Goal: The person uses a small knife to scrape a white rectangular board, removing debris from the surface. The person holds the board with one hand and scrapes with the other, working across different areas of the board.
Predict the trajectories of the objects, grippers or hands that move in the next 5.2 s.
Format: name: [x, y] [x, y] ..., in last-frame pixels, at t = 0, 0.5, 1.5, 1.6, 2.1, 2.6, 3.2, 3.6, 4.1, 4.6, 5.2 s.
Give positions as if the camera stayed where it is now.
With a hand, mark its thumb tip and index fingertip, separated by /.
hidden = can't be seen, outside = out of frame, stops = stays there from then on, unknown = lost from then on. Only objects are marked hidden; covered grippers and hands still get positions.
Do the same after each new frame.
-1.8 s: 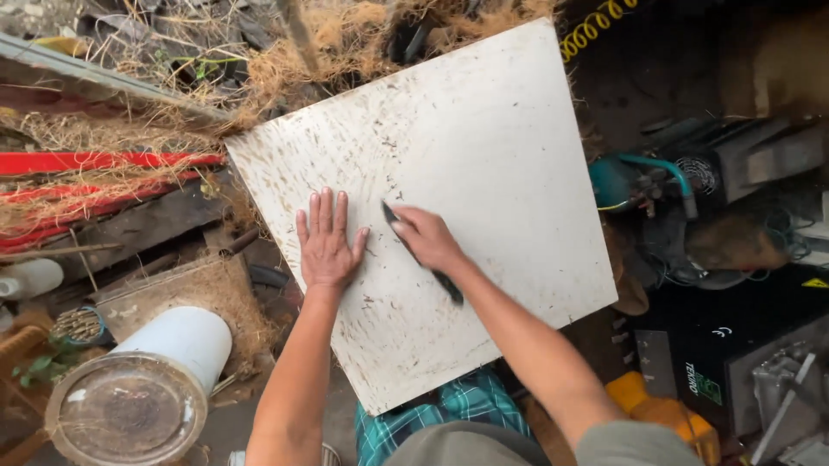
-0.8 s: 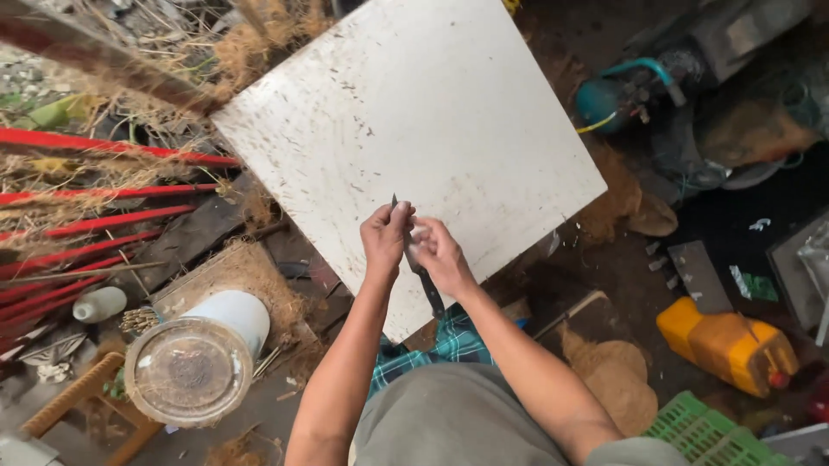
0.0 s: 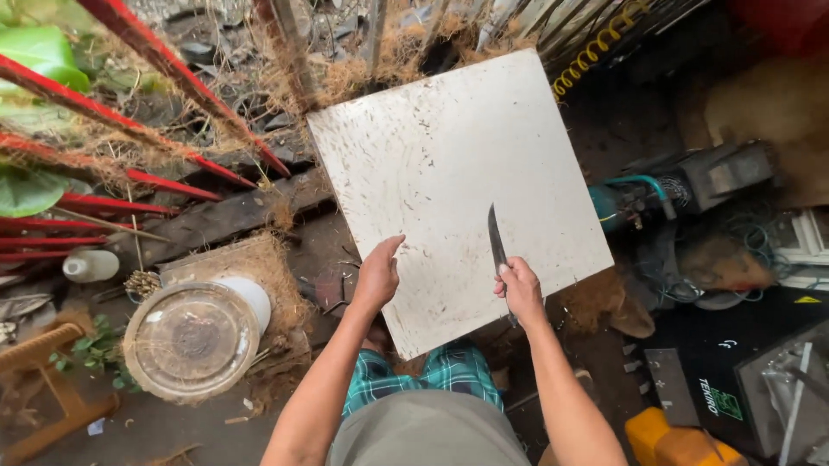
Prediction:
small black-handled knife: [501, 265] [469, 272] [519, 115] [492, 125] [496, 127] [530, 104] [497, 108] [520, 84] [489, 86] [506, 74] [491, 96]
left hand: [392, 262]/[402, 237] [400, 253]/[403, 233] [415, 245]/[399, 218] [419, 239]/[399, 217] [444, 221]/[428, 194] [499, 180]/[483, 149] stops
right hand: [505, 269]/[499, 268] [466, 280]/[475, 255] [525, 119]/[519, 99] [501, 134]/[491, 111] [501, 131]/[490, 111] [534, 106]/[534, 86] [498, 113]/[491, 91] [524, 89]/[520, 66] [497, 92]/[485, 65] [511, 79]/[511, 57] [494, 102]/[483, 79]

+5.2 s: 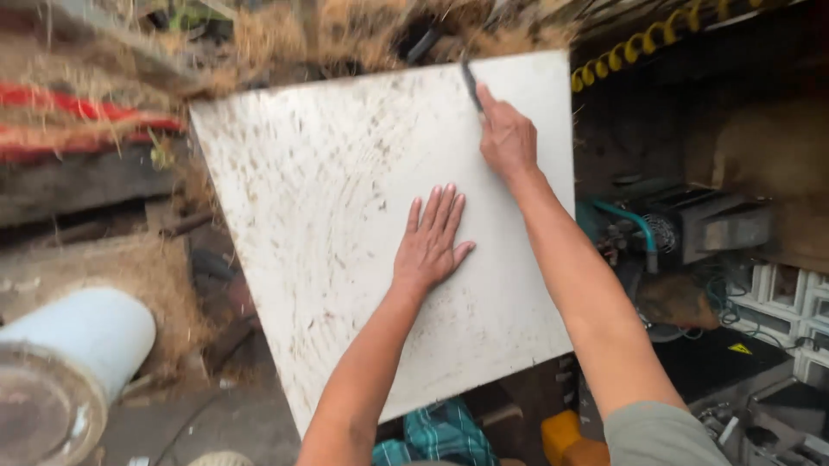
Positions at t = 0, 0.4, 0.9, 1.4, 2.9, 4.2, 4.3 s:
small black-handled knife: [484, 113] [518, 95] [467, 117] [549, 99] [555, 95] [539, 94] [501, 114]
right hand: [487, 121]/[480, 85] [522, 99]/[528, 65] [472, 124]/[470, 86] [557, 90]/[570, 61] [558, 85]/[571, 56] [540, 105]/[548, 65] [507, 116]/[500, 78]

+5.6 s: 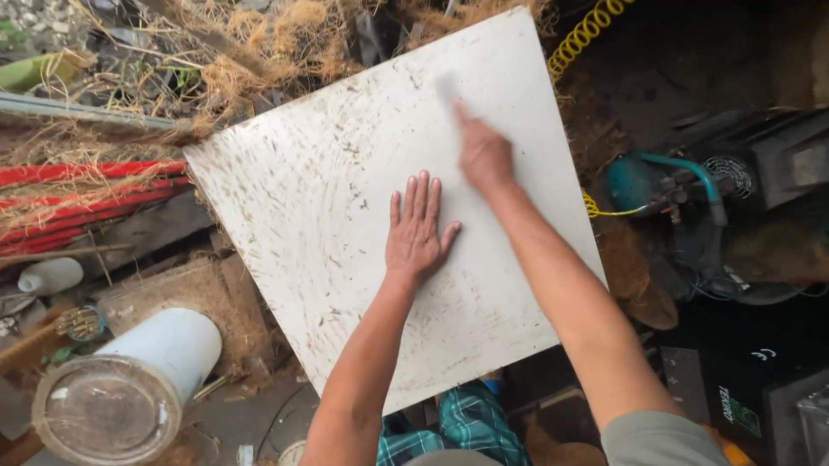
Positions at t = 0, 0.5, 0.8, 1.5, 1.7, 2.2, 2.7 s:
small black-handled knife: [468, 127] [560, 159] [474, 198] [453, 162] [501, 132] [424, 144] [467, 80]
left hand: [461, 224]/[437, 181] [454, 221]/[431, 180] [450, 223]/[424, 183] [445, 219]/[425, 184] stops
right hand: [469, 135]/[459, 106] [562, 160]/[571, 129] [476, 194]/[464, 165] [456, 162]/[437, 134] [508, 132]/[508, 96] [430, 147]/[405, 123] [474, 82]/[464, 41]

